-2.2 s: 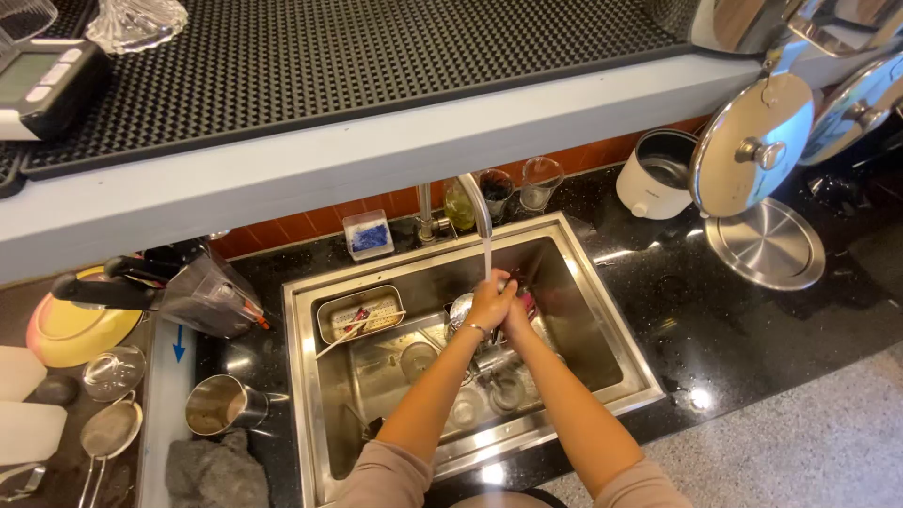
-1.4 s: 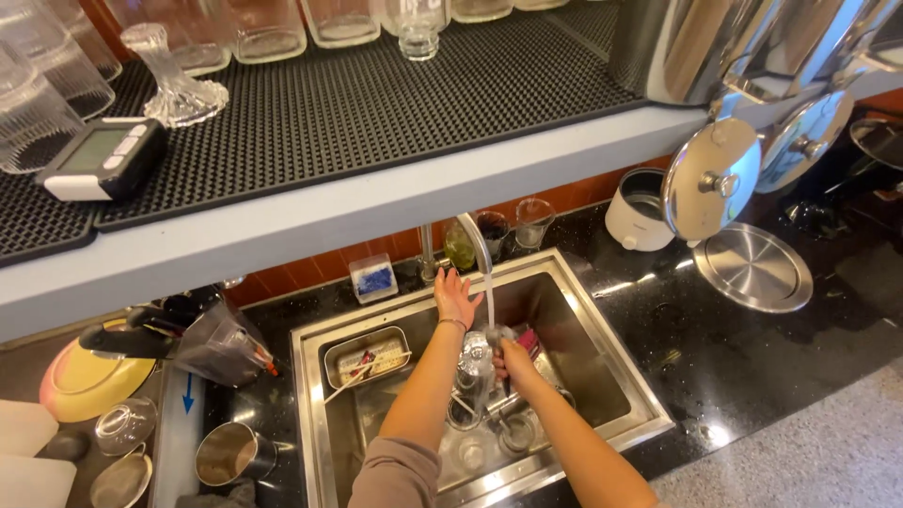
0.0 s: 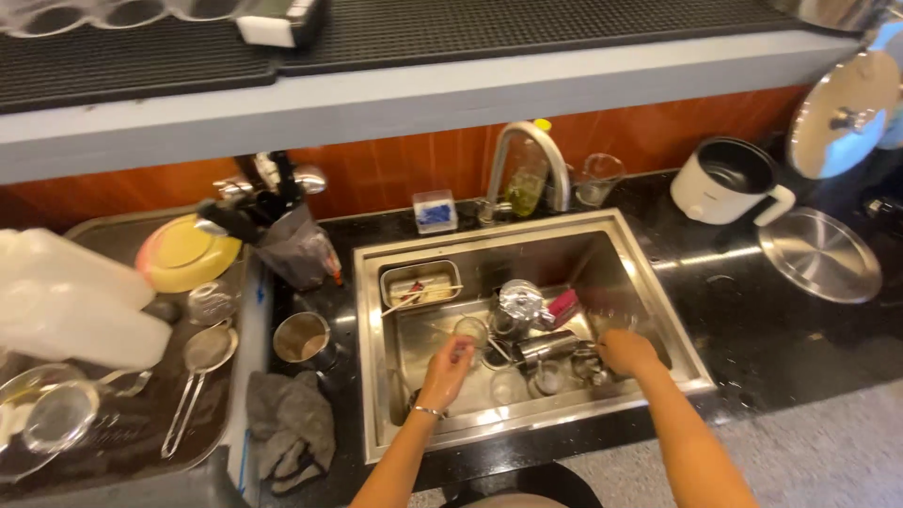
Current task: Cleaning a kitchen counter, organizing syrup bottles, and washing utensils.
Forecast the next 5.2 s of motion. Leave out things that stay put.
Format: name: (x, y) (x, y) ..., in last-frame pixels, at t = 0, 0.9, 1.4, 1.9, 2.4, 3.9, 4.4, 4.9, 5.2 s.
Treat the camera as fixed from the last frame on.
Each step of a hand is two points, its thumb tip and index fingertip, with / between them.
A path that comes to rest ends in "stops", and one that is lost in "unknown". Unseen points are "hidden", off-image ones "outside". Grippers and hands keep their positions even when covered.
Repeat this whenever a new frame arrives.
metal coffee scoop with black handle: (588, 349) (607, 342) outside outside outside outside outside outside outside
left hand: (470, 347)/(471, 343) (477, 417)/(502, 396) outside outside outside outside outside outside outside
right hand: (598, 342)/(603, 341) (627, 352)/(622, 358) outside outside outside outside outside outside outside

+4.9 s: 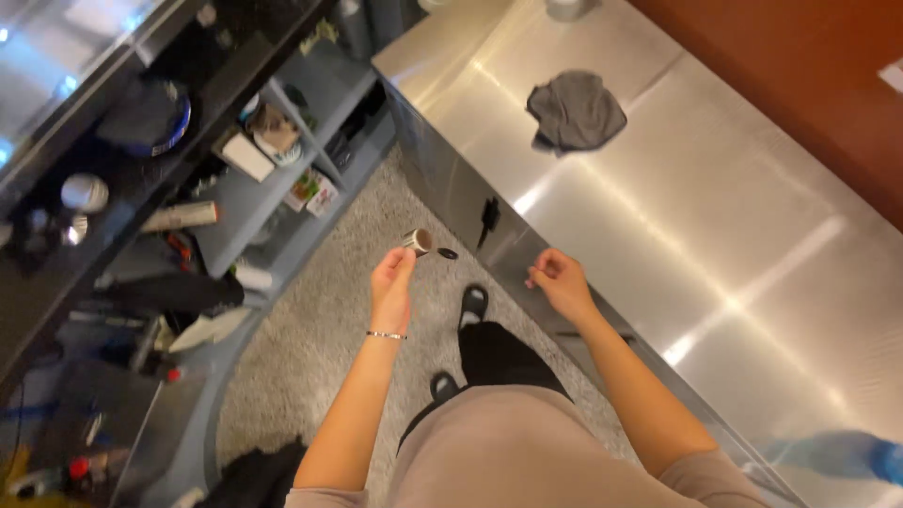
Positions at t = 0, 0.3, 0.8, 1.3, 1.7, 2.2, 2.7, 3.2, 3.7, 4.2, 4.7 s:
metal coffee scoop with black handle: (422, 243) (415, 125) outside outside outside outside outside outside outside outside outside
white lidded canister: (567, 7) (567, 7) (567, 7) (556, 8) (541, 41) (533, 30) (525, 4) stops
left hand: (411, 253)/(415, 253) (409, 129)/(408, 126) outside outside outside outside outside outside outside outside outside
right hand: (529, 269)/(538, 269) (545, 124)/(535, 131) outside outside outside outside (519, 9)/(536, 3) (519, 37)/(508, 52) (520, 45)/(514, 54) (517, 44)/(509, 53) (514, 41)/(507, 49)

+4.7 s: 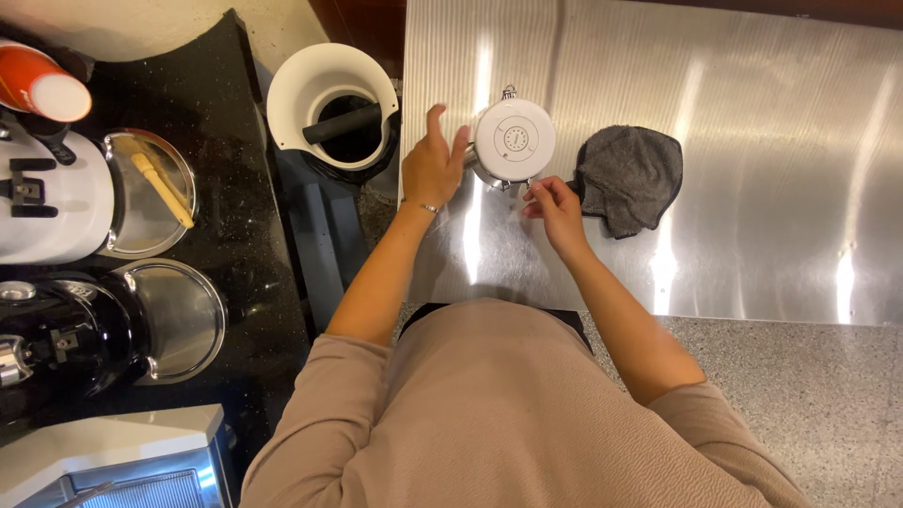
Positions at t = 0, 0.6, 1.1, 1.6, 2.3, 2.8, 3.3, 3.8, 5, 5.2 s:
metal coffee scoop with black handle: (281, 206) (56, 316) stops
dark gray cleaning cloth: (628, 178) (628, 178) (554, 114) (548, 185) (393, 481) stops
left hand: (466, 127)/(446, 117) (422, 187)/(443, 208) (320, 195)/(365, 199) (335, 188)/(373, 194) (610, 360)/(597, 364) outside outside outside outside outside
right hand: (537, 185)/(531, 193) (522, 127)/(508, 114) (509, 132)/(545, 94) (530, 247)/(518, 213) (601, 442)/(640, 418) outside outside outside outside outside

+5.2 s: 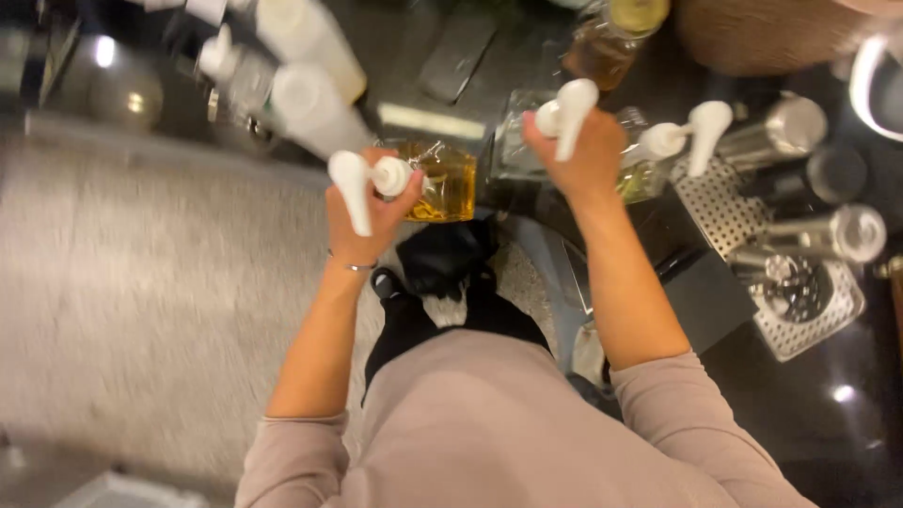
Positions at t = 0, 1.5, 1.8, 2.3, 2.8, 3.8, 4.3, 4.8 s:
amber syrup pump bottle: (427, 182) outside outside outside outside stops
clear syrup pump bottle: (529, 137) outside outside outside outside stops
left hand: (420, 169)/(394, 157) outside outside outside outside outside outside (438, 502)/(452, 486)
right hand: (526, 117)/(556, 106) outside outside outside outside outside outside (528, 502)/(527, 481)

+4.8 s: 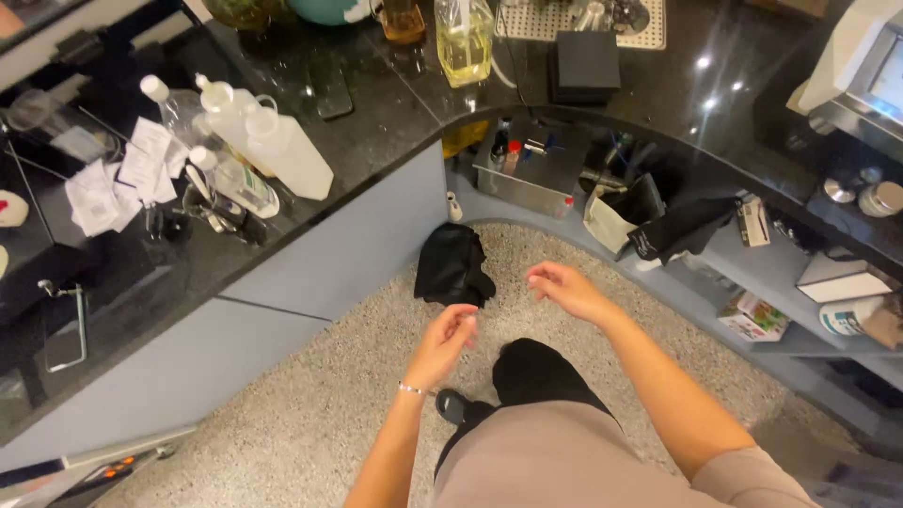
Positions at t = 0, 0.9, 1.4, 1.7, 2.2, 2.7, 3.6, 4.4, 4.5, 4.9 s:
pale yellow syrup pump bottle: (464, 42) (478, 97) (481, 88) (510, 105) (536, 326) outside outside outside outside outside
left hand: (471, 320)/(476, 310) (491, 173)/(487, 173) (479, 179)/(478, 179) (463, 186)/(466, 185) (531, 370)/(511, 351) outside outside outside outside outside
right hand: (532, 279)/(525, 275) (484, 54)/(493, 38) (478, 41)/(475, 21) (529, 62)/(527, 39) (560, 332)/(539, 316) outside outside outside outside outside

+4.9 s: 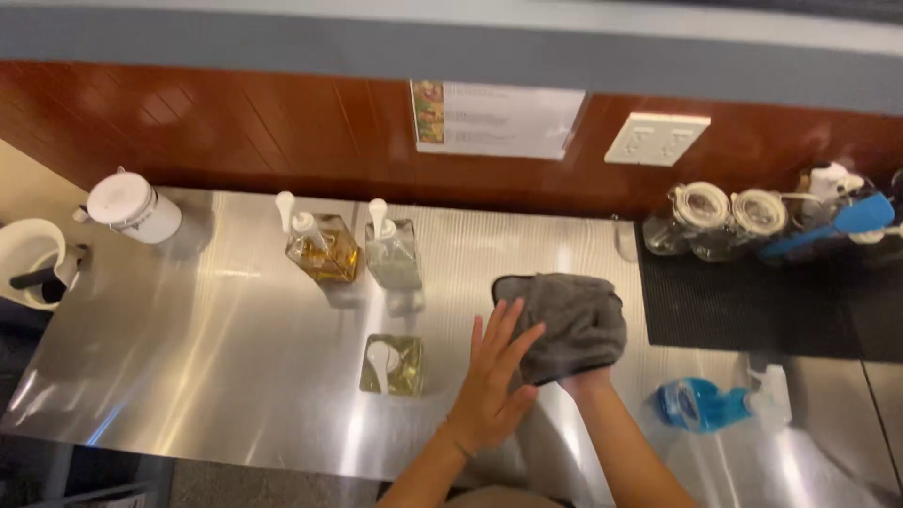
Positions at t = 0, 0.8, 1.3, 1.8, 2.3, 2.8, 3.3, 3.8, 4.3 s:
dark gray cleaning cloth: (560, 325) (500, 191) (494, 163) (525, 126) (525, 68) (459, 177) (384, 23) (384, 57) (496, 161)
left hand: (536, 388)/(539, 326) (462, 335)/(454, 310) (455, 333)/(449, 308) (454, 335)/(442, 307) (454, 331)/(443, 302) (444, 321)/(440, 293) (446, 329)/(439, 302) (446, 331)/(438, 302) (457, 339)/(444, 309)
right hand: (595, 300)/(557, 282) (507, 205)/(475, 197) (499, 180)/(467, 176) (513, 153)/(482, 136) (509, 114)/(480, 84) (450, 193)/(430, 187) (399, 19)/(370, 2) (394, 81)/(363, 82) (503, 170)/(469, 170)

